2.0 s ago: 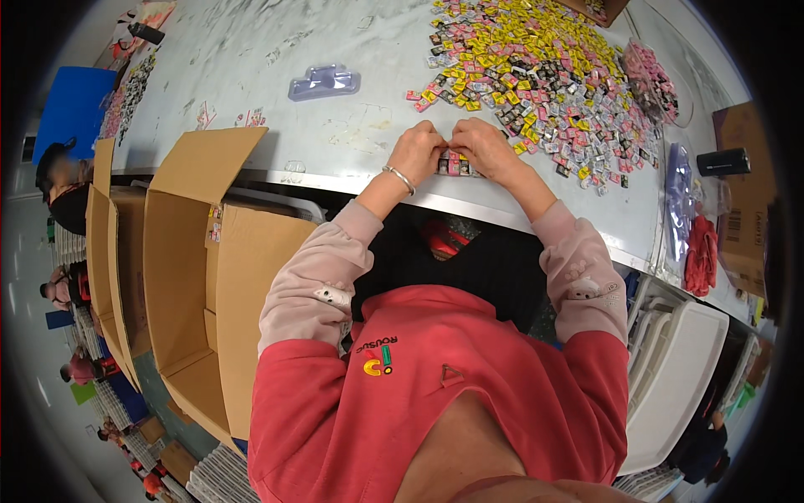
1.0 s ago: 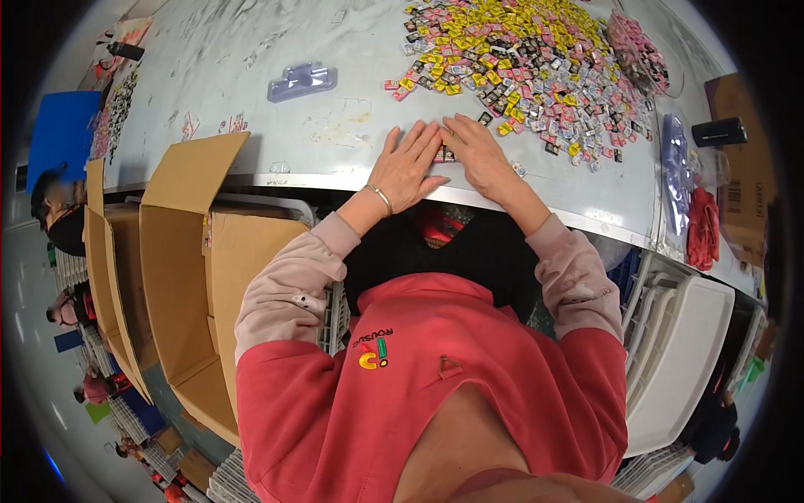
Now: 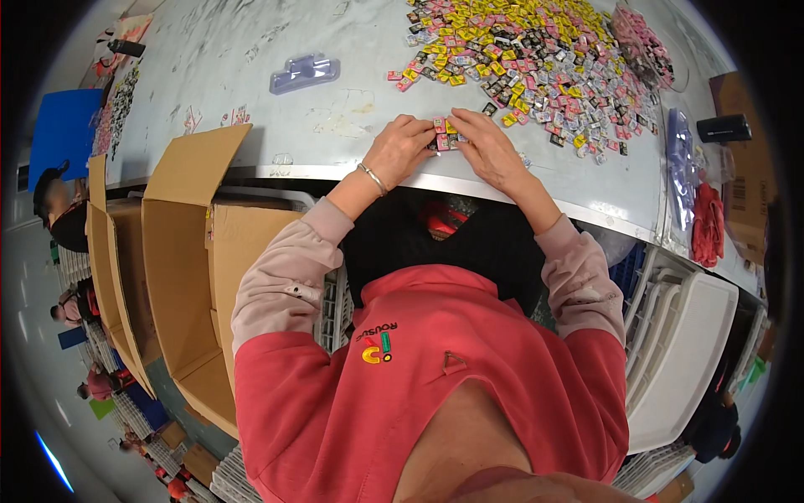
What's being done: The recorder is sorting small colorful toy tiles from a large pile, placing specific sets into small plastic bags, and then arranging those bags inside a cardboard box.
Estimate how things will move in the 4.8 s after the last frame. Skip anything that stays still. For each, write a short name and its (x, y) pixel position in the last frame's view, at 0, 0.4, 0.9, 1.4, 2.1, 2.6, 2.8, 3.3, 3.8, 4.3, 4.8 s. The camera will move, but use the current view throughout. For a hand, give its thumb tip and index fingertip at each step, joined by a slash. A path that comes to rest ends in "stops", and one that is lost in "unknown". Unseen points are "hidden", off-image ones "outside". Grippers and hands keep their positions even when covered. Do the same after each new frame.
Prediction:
left hand: (428, 153)/(438, 131) (430, 151)/(436, 138) (425, 172)/(437, 141) (434, 175)/(433, 135) (434, 153)/(438, 137) (429, 152)/(437, 135) (436, 146)/(438, 135) (431, 160)/(440, 127) (413, 146)/(415, 115) (412, 139)/(405, 125) (415, 136)/(411, 137)
right hand: (469, 141)/(454, 118) (456, 149)/(448, 128) (464, 137)/(455, 119) (464, 137)/(443, 122) (474, 146)/(458, 126) (480, 158)/(447, 135) (479, 158)/(448, 137) (478, 160)/(448, 136) (509, 140)/(483, 106) (471, 139)/(480, 118) (476, 136)/(483, 124)

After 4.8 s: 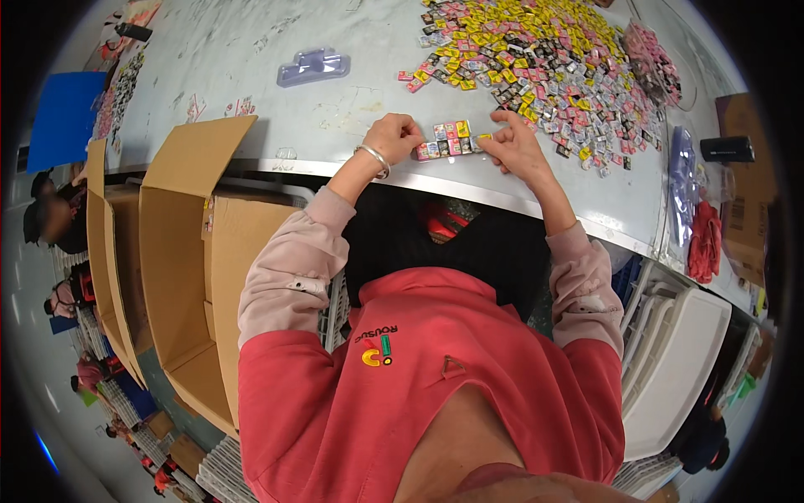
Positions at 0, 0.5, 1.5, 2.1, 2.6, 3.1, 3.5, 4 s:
clear blister pack filled with colorful tiles: (454, 141) (421, 114) (204, 275) (260, 244) (251, 246) (240, 252) stops
left hand: (418, 139)/(413, 139) (391, 105)/(392, 109) (202, 276)/(205, 271) (265, 233)/(269, 232) (263, 233)/(250, 226) (239, 258)/(235, 256) (247, 267)/(231, 248) (238, 276)/(225, 270)
right hand: (479, 142)/(486, 129) (468, 118)/(466, 112) (342, 116)/(339, 105) (327, 119)/(322, 109) stops

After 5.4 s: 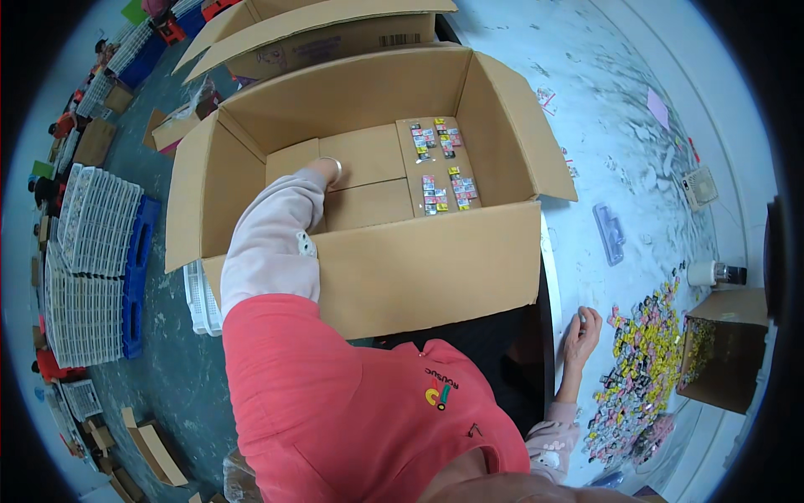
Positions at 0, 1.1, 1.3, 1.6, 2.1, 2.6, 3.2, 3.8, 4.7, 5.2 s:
clear plastic blister tray: hidden hidden hidden hidden hidden hidden (604, 241) (574, 299) (595, 304) (589, 308)
left hand: (336, 180)/(345, 167) (569, 339)/(580, 333) (568, 344)/(577, 341) (599, 324)/(615, 318) (586, 347)/(602, 343) (600, 251)/(599, 250) (616, 256)/(618, 257) (560, 330)/(563, 333) (579, 321)/(593, 325) (574, 371)/(577, 373)
right hand: (579, 317)/(583, 308) (543, 377)/(549, 372) (562, 414)/(569, 410) (573, 392)/(581, 389) (586, 378)/(593, 375) (590, 384)/(593, 380) (598, 384)/(603, 379) (594, 365)/(612, 358) (592, 382)/(600, 376) (577, 399)/(592, 392)

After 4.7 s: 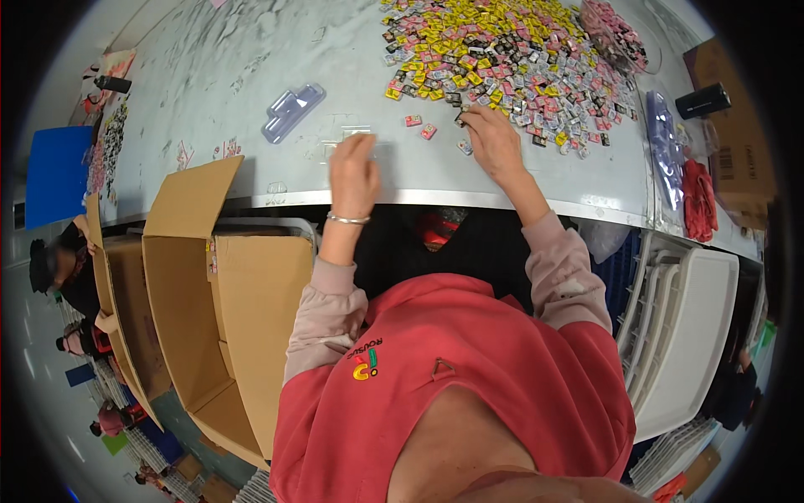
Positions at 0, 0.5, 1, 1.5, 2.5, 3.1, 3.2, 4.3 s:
clear blister pack filled with colorful tiles: (217, 280) (217, 280) (217, 280) (217, 280) (277, 271) (288, 254) (281, 259) hidden
left hand: (370, 159)/(379, 138) (449, 157)/(452, 153) (280, 249)/(274, 226) (257, 320)/(259, 286) (273, 284)/(280, 283) (271, 248)/(266, 239) (258, 251)/(254, 243) (452, 170)/(455, 155)
right hand: (473, 130)/(467, 117) (493, 155)/(488, 132) (496, 147)/(494, 128) (517, 129)/(518, 109) (507, 128)/(509, 111) (526, 136)/(528, 118) (526, 136)/(528, 119) (476, 157)/(474, 144)

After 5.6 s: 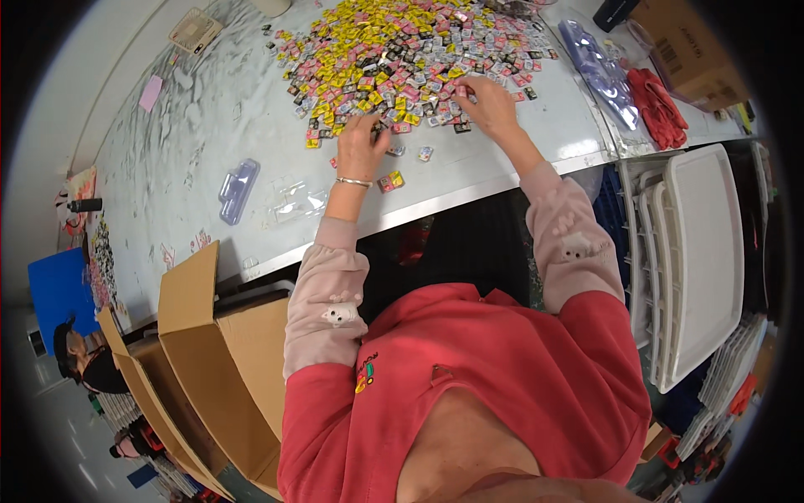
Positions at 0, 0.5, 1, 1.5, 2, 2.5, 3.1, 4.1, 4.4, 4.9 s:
clear plastic blister tray: (294, 204) (294, 204) (294, 204) (294, 204) (294, 204) (294, 204) (294, 204) (353, 185) (349, 181) (338, 185)
row of colorful toy tiles: (391, 181) (394, 182) (398, 180) (402, 175) (403, 170) (407, 171) (413, 175) stops
left hand: (385, 133)/(377, 121) (386, 191)/(383, 173) (400, 192)/(391, 170) (405, 186)/(397, 168) (396, 189)/(391, 165) (391, 195)/(384, 167) (403, 191)/(398, 168) (351, 195)/(340, 183) (351, 206)/(347, 191) (400, 198)/(388, 167)
right hand: (463, 94)/(464, 83) (431, 154)/(431, 155) (411, 172)/(413, 164) (418, 159)/(419, 150) (451, 144)/(444, 131) (439, 165)/(428, 147) (425, 177)/(414, 159) (457, 156)/(452, 141) (457, 157)/(443, 142) (449, 175)/(432, 148)

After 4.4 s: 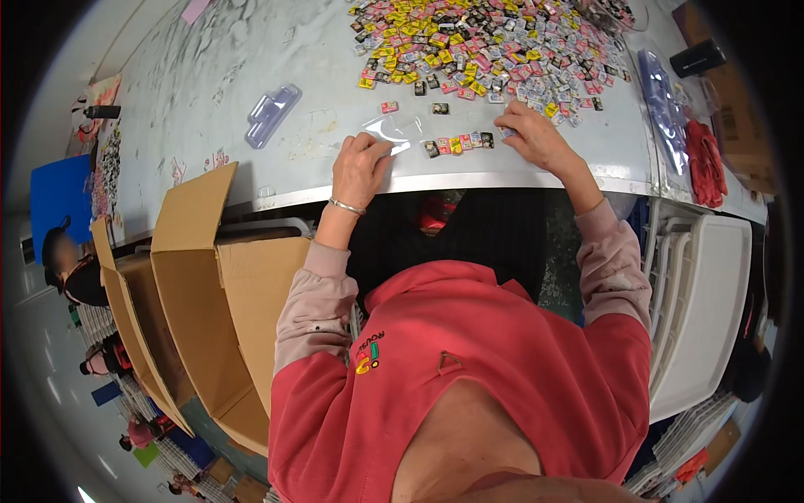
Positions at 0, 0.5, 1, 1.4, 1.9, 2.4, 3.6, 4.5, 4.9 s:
clear plastic blister tray: (391, 133) (377, 135) (377, 135) (377, 135) (367, 136) (370, 131) (354, 137) stops
row of colorful toy tiles: (459, 143) (464, 143) (465, 142) (467, 146) (369, 137) (366, 137) (358, 140) stops
left hand: (387, 159)/(387, 143) (440, 164)/(437, 130) (454, 164)/(447, 137) (457, 154)/(456, 142) (370, 147)/(368, 132) (362, 154)/(361, 142) (372, 168)/(354, 138) (425, 136)/(430, 118) (456, 131)/(463, 121)
right hand: (507, 141)/(497, 121) (494, 155)/(484, 124) (484, 155)/(475, 126) (476, 156)/(465, 135) (391, 135)/(376, 123) (413, 133)/(402, 123) (417, 140)/(414, 109) (525, 121)/(522, 112) (481, 141)/(483, 127)

